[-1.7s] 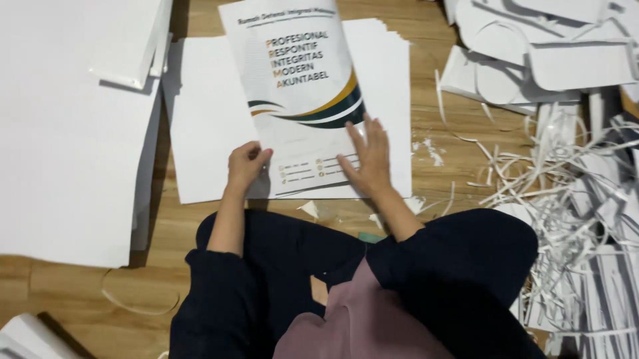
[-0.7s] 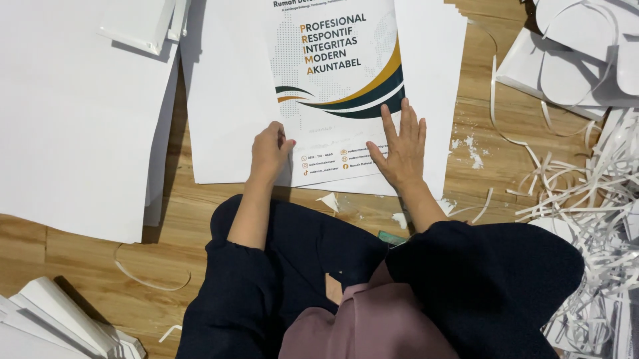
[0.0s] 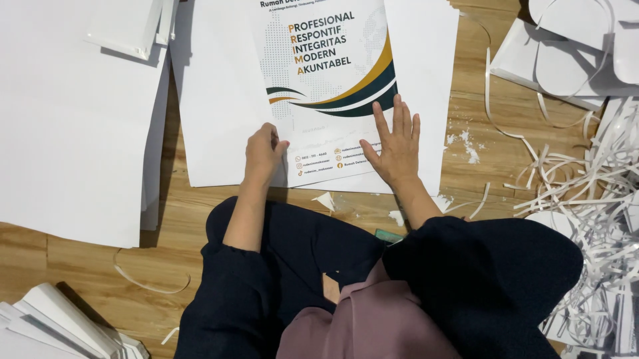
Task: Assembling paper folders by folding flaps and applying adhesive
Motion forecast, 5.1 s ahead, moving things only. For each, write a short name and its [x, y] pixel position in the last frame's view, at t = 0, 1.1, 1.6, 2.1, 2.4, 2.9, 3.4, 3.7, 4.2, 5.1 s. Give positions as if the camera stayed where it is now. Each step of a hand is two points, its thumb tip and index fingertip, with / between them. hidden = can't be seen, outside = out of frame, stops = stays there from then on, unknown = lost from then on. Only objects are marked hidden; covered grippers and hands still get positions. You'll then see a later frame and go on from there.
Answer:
printed paper folder: [327, 80] [327, 87] [329, 87] [334, 100] [329, 91] [346, 89] outside hidden hidden outside
white paper pocket flap: hidden hidden hidden hidden hidden hidden hidden hidden outside [340, 140]
left hand: [285, 143]/[277, 138] [323, 159]/[318, 108] [312, 151]/[321, 107] [302, 145]/[321, 110] [313, 154]/[319, 111] [338, 169]/[324, 136] [334, 177]/[318, 138] [253, 128]/[246, 119] [112, 46]/[52, 37] [322, 187]/[322, 184]
right hand: [361, 139]/[375, 103] [366, 139]/[380, 104] [390, 80]/[450, 34] [375, 4]/outside [403, 151]/[441, 104] [397, 148]/[413, 138] outside [409, 182]/[427, 147] [385, 161]/[409, 133] [328, 206]/[330, 204]

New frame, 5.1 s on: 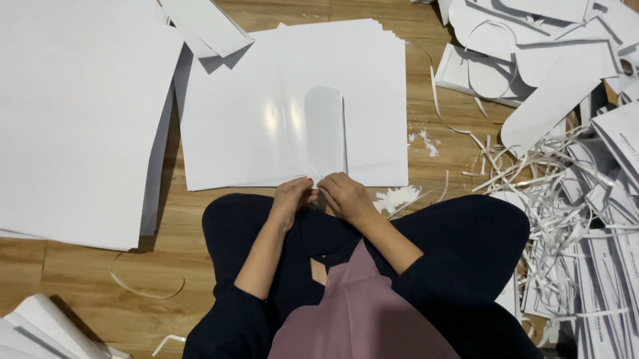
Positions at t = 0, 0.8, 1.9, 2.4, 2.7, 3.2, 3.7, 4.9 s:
white paper pocket flap: [326, 135] [316, 141] [325, 142] [327, 141] [325, 144] [329, 144] [326, 144] [355, 193]
thin adhesive backing strip: hidden hidden hidden hidden hidden hidden [352, 190] [360, 260]
left hand: [312, 181]/[312, 181] [315, 187]/[317, 185] [317, 188]/[320, 186] [319, 188]/[322, 186] [318, 189]/[320, 187] [322, 191]/[324, 189] [315, 189]/[320, 187] [320, 194]/[334, 198]
right hand: [319, 186]/[321, 186] [316, 189]/[319, 188] [322, 192]/[323, 191] [326, 191]/[328, 189] [325, 194]/[326, 192] [325, 194]/[328, 192] [342, 183]/[345, 181] [367, 288]/[368, 289]

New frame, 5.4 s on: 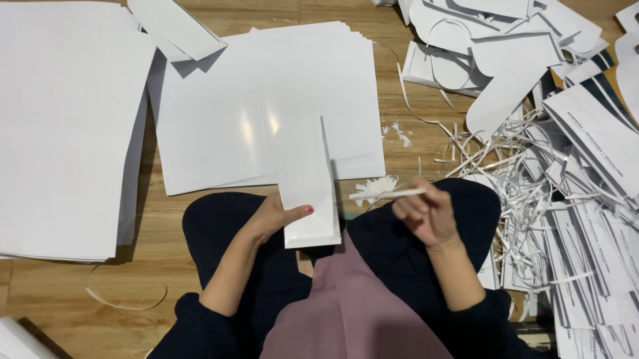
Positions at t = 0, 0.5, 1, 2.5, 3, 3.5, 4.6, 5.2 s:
white paper pocket flap: [306, 182] [282, 171] [311, 152] [324, 140] stops
thin adhesive backing strip: [387, 194] [609, 195] hidden hidden hidden hidden hidden hidden
left hand: [318, 209]/[313, 201] [284, 184]/[285, 186] [302, 158]/[312, 165] [283, 163]/[278, 164] [284, 165]/[279, 165] [282, 166]/[277, 166] stops
right hand: [428, 190]/[423, 195] [628, 204]/[620, 208] [366, 179]/[363, 177] [371, 147]/[373, 146] [370, 150]/[373, 149] stops

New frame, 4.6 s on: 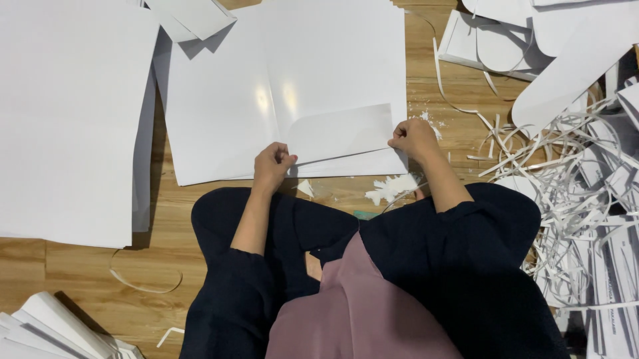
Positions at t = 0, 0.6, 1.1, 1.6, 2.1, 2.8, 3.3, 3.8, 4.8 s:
small green tool: [363, 214] [363, 214] [363, 214] [363, 214] [363, 214] [363, 214] [360, 209] [374, 132] [320, 172]
left hand: [292, 159]/[289, 156] [292, 160]/[289, 155] [292, 160]/[289, 154] [294, 159]/[289, 154] [373, 149]/[370, 120] [316, 153]/[300, 124] [320, 159]/[318, 133] [343, 167]/[358, 149] [336, 129]/[331, 125]
right hand: [394, 143]/[397, 142] [393, 143]/[397, 143] [395, 143]/[397, 142] [393, 144]/[395, 141] [389, 140]/[398, 137] [381, 127]/[408, 100] [359, 220]/[363, 205] [376, 139]/[379, 129] [298, 191]/[297, 185]

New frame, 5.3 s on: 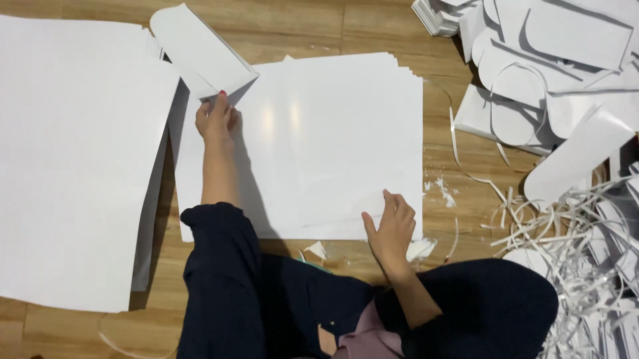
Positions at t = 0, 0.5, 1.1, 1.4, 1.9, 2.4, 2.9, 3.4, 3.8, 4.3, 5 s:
printed paper folder: [294, 148] [294, 148] [295, 152] [343, 155] [344, 144] [325, 147] [322, 150] [324, 151] [321, 151] [319, 151] [327, 156]
white paper pocket flap: [354, 197] [354, 197] [353, 206] [422, 198] hidden hidden hidden hidden hidden hidden hidden
small stack of white pocket flaps: [204, 54] [76, 109] [31, 187] stops
left hand: [225, 91]/[208, 103] [65, 132]/[67, 135] [223, 207]/[192, 202] [258, 206]/[238, 190] [258, 179]/[291, 186] [286, 196]/[275, 197] [283, 198]/[274, 197] [280, 196]/[275, 194] [281, 198]/[272, 196] [281, 199]/[273, 196] [323, 222]/[315, 175]
right hand: [365, 214]/[386, 193] [373, 210]/[408, 197] [386, 211]/[409, 205] [483, 200]/[496, 197] [306, 242]/[298, 219] [351, 201]/[363, 169] [347, 197]/[358, 167] [347, 196]/[359, 169] [344, 197]/[366, 167] [345, 196]/[364, 167] [352, 196]/[367, 167]

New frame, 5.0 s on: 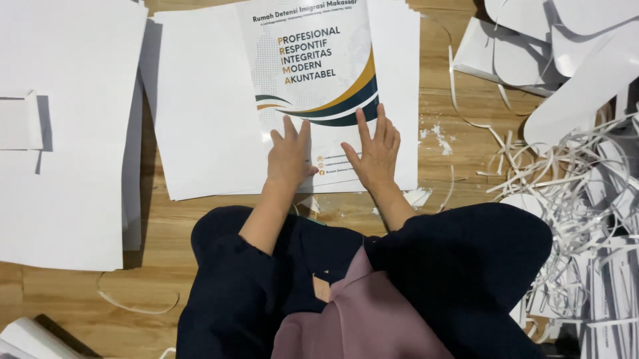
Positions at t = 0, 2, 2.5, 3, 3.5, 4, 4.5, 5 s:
printed paper folder: [316, 92] hidden outside outside hidden hidden hidden hidden
large loose bunch of white pocket flaps: [582, 1] [582, 1] outside outside [183, 28] [23, 174] [26, 168] [26, 190]
white paper pocket flap: hidden hidden hidden hidden hidden [8, 149] outside [15, 135]
left hand: [314, 170]/[305, 121] [99, 166]/[51, 164] unknown
right hand: [344, 142]/[359, 110] [546, 145]/[562, 127] [514, 16]/outside outside [289, 13]/[208, 7] [133, 225]/[73, 251] [317, 225]/[306, 208] [344, 208]/[337, 195]

